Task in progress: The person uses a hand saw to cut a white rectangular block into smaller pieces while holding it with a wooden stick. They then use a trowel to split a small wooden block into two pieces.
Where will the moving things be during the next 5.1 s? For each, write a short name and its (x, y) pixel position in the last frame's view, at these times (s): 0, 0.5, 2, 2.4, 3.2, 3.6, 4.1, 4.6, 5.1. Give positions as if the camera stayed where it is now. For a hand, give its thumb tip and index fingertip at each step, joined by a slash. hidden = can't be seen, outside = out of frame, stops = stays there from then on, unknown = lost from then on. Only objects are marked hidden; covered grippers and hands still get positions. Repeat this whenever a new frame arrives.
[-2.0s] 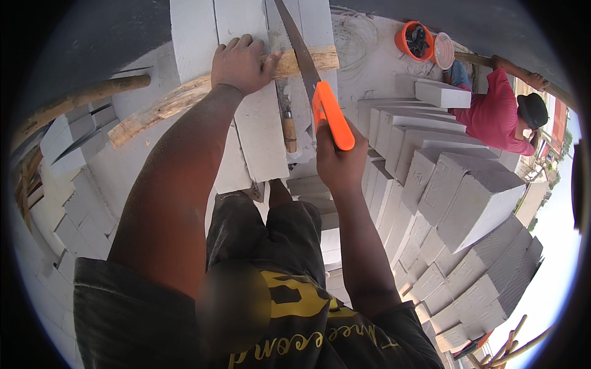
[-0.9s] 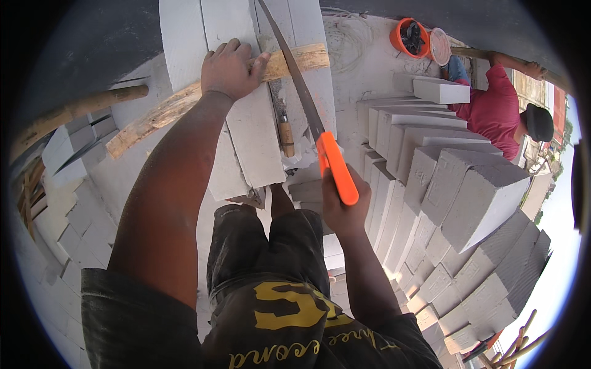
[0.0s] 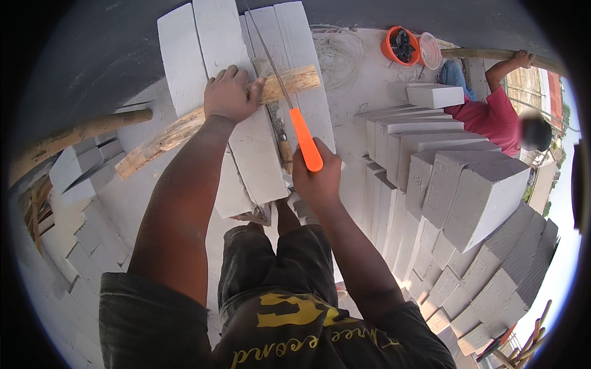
hand saw with orange handle: (287, 97) (292, 127) (289, 104) (294, 97) stops
long wooden stick: (208, 113) (198, 118) (213, 112) (207, 114) (195, 122) (191, 117) (229, 78) (170, 336) (334, 357)
small wooden block: hidden hidden hidden hidden (314, 104) (359, 205) (365, 329) (344, 339) (314, 342)
left hand: (258, 80)/(242, 86) (254, 82)/(237, 87) (251, 85)/(234, 90) (252, 87)/(234, 93) (254, 89)/(236, 94) (259, 84)/(237, 80) (232, 90)/(215, 67) (155, 335)/(128, 306) (312, 355)/(338, 339)
right hand: (307, 175)/(310, 175) (311, 181)/(314, 184) (302, 163)/(302, 152) (307, 61)/(296, 78) (330, 88)/(310, 93) (365, 216)/(374, 194) (359, 336)/(377, 326) (366, 344)/(361, 323) (301, 352)/(340, 323)

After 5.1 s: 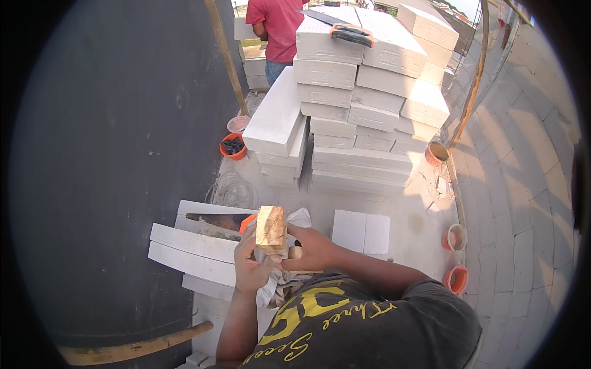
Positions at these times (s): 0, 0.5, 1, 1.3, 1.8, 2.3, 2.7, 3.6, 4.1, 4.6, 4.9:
long wooden stick: (271, 235) (308, 187) (287, 175) (293, 184) (296, 191) (292, 198) (289, 198) stops
machete with wooden handle: (220, 233) (220, 233) (220, 233) (220, 233) (220, 233) (220, 233) (220, 233) (224, 234) (225, 230) (253, 242) (303, 300)
small wooden block: (297, 256) (305, 220) (278, 211) (249, 258) (249, 336) outside (298, 359) (331, 365) (349, 366) (240, 366) (238, 347)
left hand: (281, 256)/(266, 228) (312, 242)/(296, 235) (281, 222)/(272, 211) (244, 259)/(241, 254) (232, 335)/(241, 332) (276, 363)/(287, 365) (280, 360)/(291, 359) (370, 352)/(376, 354) outside/(340, 368) outside/(230, 360) (253, 355)/(230, 339)
right hand: (280, 266)/(278, 227) (297, 205)/(308, 192) (277, 191)/(284, 181) (285, 191)/(293, 181) (288, 192)/(304, 187) (285, 197)/(302, 196) (285, 197)/(295, 193) (259, 245)/(261, 240) (254, 231)/(256, 229) (292, 248)/(297, 244) (340, 297)/(351, 295)

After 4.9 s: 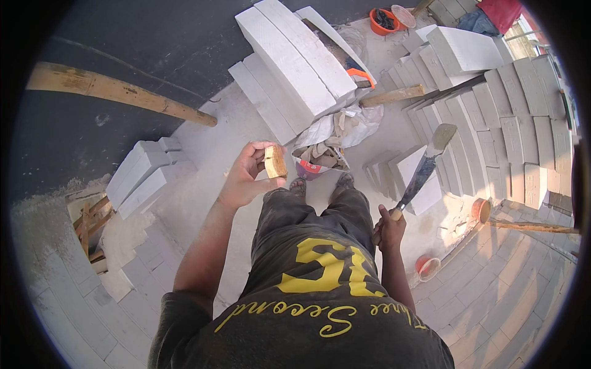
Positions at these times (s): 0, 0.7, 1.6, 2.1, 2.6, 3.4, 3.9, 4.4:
machete with wooden handle: (418, 180) (352, 297) (380, 331) (409, 317) (406, 271) (400, 265) (388, 256) (399, 276)
small wooden block: (275, 161) (309, 258) (332, 285) (333, 296) (376, 242) (383, 242) (383, 242) (421, 272)
left hand: (285, 184)/(275, 145) (310, 264)/(315, 248) (326, 284)/(335, 277) (332, 295)/(337, 286) (373, 241)/(377, 237) (374, 229)/(380, 226) (372, 223)/(377, 220) (369, 231)/(373, 227)
right hand: (381, 206)/(387, 214) (309, 301)/(313, 301) (322, 328)/(326, 328) (357, 324)/(357, 325) (377, 270)/(376, 270) (377, 260)/(380, 262) (363, 255)/(364, 257) (388, 271)/(388, 272)

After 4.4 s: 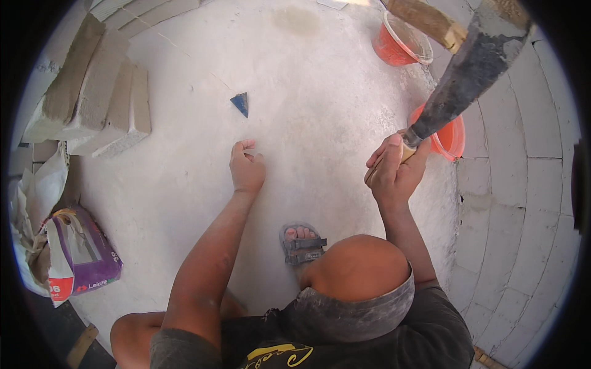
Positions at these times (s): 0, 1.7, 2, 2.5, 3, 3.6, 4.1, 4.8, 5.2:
machete with wooden handle: (457, 88) (329, 133) (366, 137) (375, 142) (352, 134) (337, 124) (328, 121) (336, 112) (327, 119)
small wooden block: (427, 20) (302, 121) (309, 122) stops
brown split wood piece: hidden (334, 122) (334, 123) (334, 126) (319, 120) (315, 115) stops
left hand: (261, 157)/(256, 143) (282, 121)/(286, 121) (288, 128)/(280, 115) (327, 127)/(324, 124) (322, 124)/(312, 113) (311, 122)/(309, 112) (312, 125)/(311, 111) (315, 117)/(307, 118) (314, 117)/(306, 121)
right hand: (389, 140)/(392, 139) (326, 184)/(333, 181) (345, 181)/(350, 182) (348, 178)/(350, 180) (332, 176)/(334, 178) (330, 178)/(337, 174) (328, 178)/(335, 174) (334, 175)/(341, 170) (330, 177)/(338, 176)

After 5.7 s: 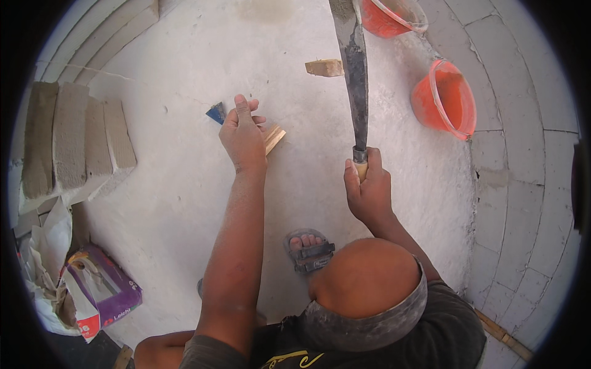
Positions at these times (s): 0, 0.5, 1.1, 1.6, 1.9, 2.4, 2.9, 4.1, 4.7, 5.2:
machete with wooden handle: (356, 88) (309, 111) (321, 119) (314, 121) (315, 119) (332, 131) (364, 125) (366, 130) stops
brown split wood piece: (287, 113) (275, 110) (278, 103) (286, 132) (289, 139) (288, 151) (299, 157) (298, 183) stops
thin pale wood piece: (325, 67) (328, 89) (328, 89) (328, 89) (328, 89) (328, 89) (328, 89) (308, 121) (283, 137) (282, 142)
left hand: (242, 96)/(259, 106) (273, 114)/(262, 111) (276, 111)/(269, 106) (273, 136)/(287, 132) (281, 142)/(287, 140) (285, 159)/(284, 152) (296, 164)/(293, 155) (296, 157)/(288, 141) (272, 136)/(272, 128) (281, 141)/(278, 128)
right hand: (347, 164)/(356, 156) (321, 163)/(330, 160) (330, 176)/(343, 172) (327, 177)/(339, 166) (330, 177)/(338, 165) (329, 177)/(327, 171) (348, 162)/(348, 160) (302, 131)/(314, 120) (289, 138)/(288, 135) (290, 136)/(289, 140)

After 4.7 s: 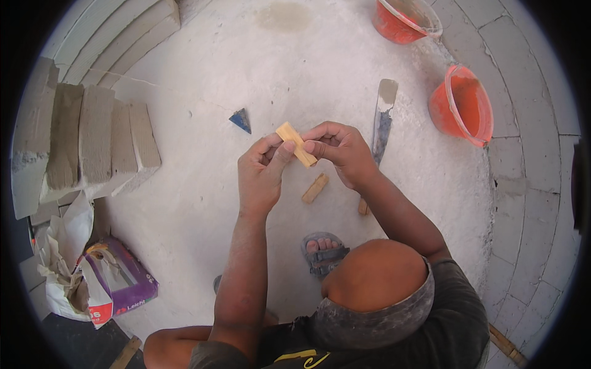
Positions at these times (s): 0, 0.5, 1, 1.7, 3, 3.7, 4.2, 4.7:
machete with wooden handle: (380, 137) (380, 137) (380, 137) (380, 137) (383, 141) (330, 154) (317, 146) (314, 153)
brown split wood piece: (315, 188) (315, 188) (315, 188) (318, 184) (302, 166) (313, 162) stops
thin pale wood piece: (296, 144) (297, 148) (296, 163) (333, 141) stops
left hand: (290, 142)/(291, 134) (298, 147)/(296, 134) (298, 160)/(298, 151) (319, 195)/(307, 184) (308, 171)/(298, 162) (315, 168)/(305, 154) (310, 171)/(305, 161) (310, 171)/(306, 163)
right hand: (306, 144)/(305, 142) (308, 143)/(306, 147) (320, 135)/(322, 139) (343, 135)/(348, 129) (365, 179)/(370, 172) (340, 208)/(342, 203) stops

